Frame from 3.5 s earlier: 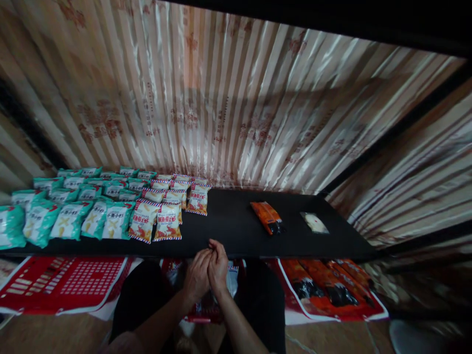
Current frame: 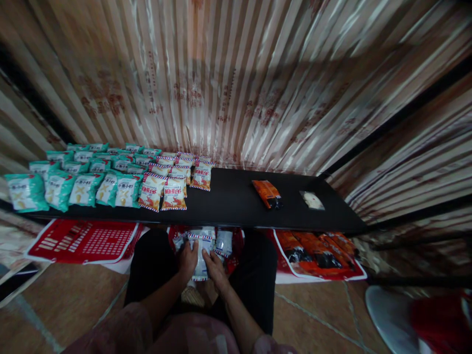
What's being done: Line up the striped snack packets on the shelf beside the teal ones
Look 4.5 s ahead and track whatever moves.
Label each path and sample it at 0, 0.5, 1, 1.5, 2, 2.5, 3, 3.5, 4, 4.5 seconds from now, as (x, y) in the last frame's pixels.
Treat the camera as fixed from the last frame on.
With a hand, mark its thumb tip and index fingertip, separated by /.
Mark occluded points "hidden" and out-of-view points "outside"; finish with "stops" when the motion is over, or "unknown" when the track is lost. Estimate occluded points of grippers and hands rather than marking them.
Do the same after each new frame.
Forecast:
right hand: (204, 250)/(200, 251) (203, 251)/(201, 256) (203, 251)/(201, 253) (204, 251)/(203, 252) (207, 250)/(208, 250) (205, 251)/(209, 249) (207, 249)/(207, 246) (208, 249)/(204, 245) (208, 252)/(201, 245) (208, 254)/(201, 248)

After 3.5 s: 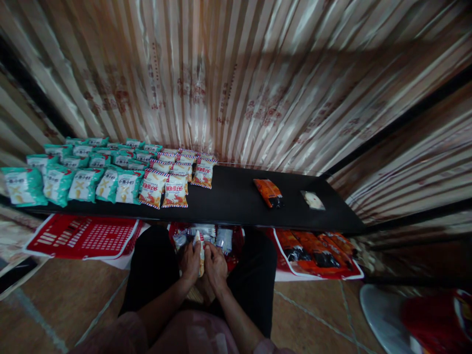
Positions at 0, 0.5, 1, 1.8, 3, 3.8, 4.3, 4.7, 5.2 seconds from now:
striped white and orange snack packet: (200, 253) (198, 253) (200, 254) (201, 250) (210, 231) (209, 223) (209, 210) (209, 205) (211, 195)
left hand: (197, 243)/(199, 244) (200, 242)/(198, 244) (202, 242)/(202, 242) (199, 235)/(201, 237) (205, 242)/(203, 239) (205, 228)/(205, 228) (201, 218)/(201, 218) (200, 215)/(201, 210) (200, 208)/(201, 200)
right hand: (209, 247)/(205, 243) (209, 250)/(203, 243) (209, 252)/(202, 246) (211, 245)/(207, 245) (221, 228)/(216, 234) (216, 220)/(212, 226) (213, 210)/(212, 216) (212, 206)/(212, 211) (213, 198)/(214, 197)

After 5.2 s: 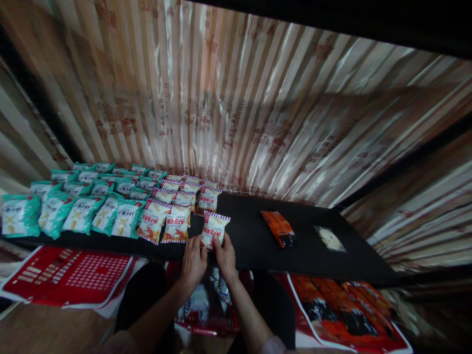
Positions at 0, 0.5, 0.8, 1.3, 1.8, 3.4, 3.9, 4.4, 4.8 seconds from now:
striped white and orange snack packet: (214, 230) (213, 220) (211, 214) (206, 211) stops
left hand: (202, 247)/(203, 237) (203, 242)/(201, 230) (204, 238)/(201, 225) (203, 234)/(199, 221) (202, 235)/(199, 221) unknown
right hand: (216, 235)/(217, 232) (215, 225)/(215, 220) (214, 220)/(214, 216) (210, 215)/(214, 209) (209, 214)/(213, 209) unknown

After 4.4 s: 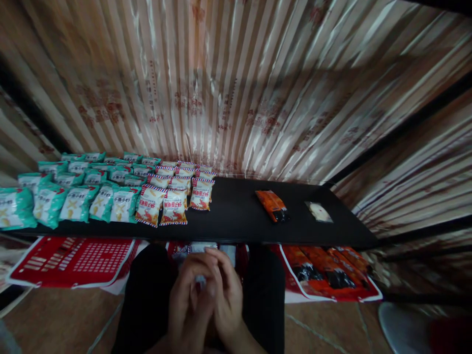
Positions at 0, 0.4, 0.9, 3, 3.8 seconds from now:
striped white and orange snack packet: hidden hidden (204, 257) (198, 268) (197, 268)
right hand: (208, 277)/(207, 259) (211, 258)/(209, 255) (214, 246)/(212, 244) (196, 275)/(200, 277) (204, 258)/(198, 259)

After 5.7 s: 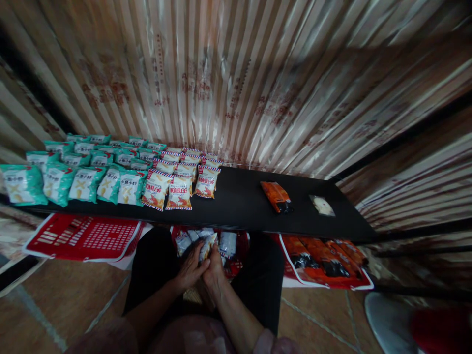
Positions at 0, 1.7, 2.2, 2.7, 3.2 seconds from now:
striped white and orange snack packet: (206, 248) (202, 261) (204, 259) stops
left hand: (207, 261)/(203, 245) (209, 250)/(205, 256) unknown

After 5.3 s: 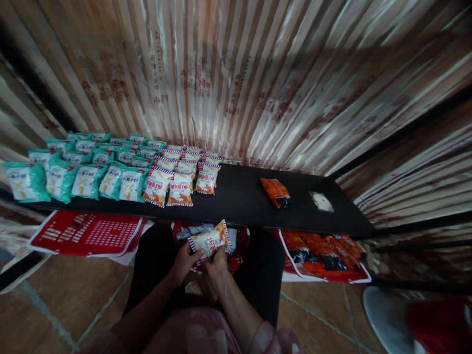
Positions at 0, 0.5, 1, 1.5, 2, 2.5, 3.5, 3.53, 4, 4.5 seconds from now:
striped white and orange snack packet: (209, 242) (210, 241) (201, 232) (200, 234) (205, 230) (212, 219) (216, 197) (216, 197) (212, 190) (208, 188)
left hand: (206, 250)/(202, 242) (206, 250)/(201, 239) (194, 236)/(193, 231) (196, 235)/(198, 231) (202, 226)/(204, 218) (207, 222)/(207, 218) (206, 214)/(208, 202) (207, 216)/(208, 202) (203, 219)/(207, 203) (200, 217)/(205, 203)

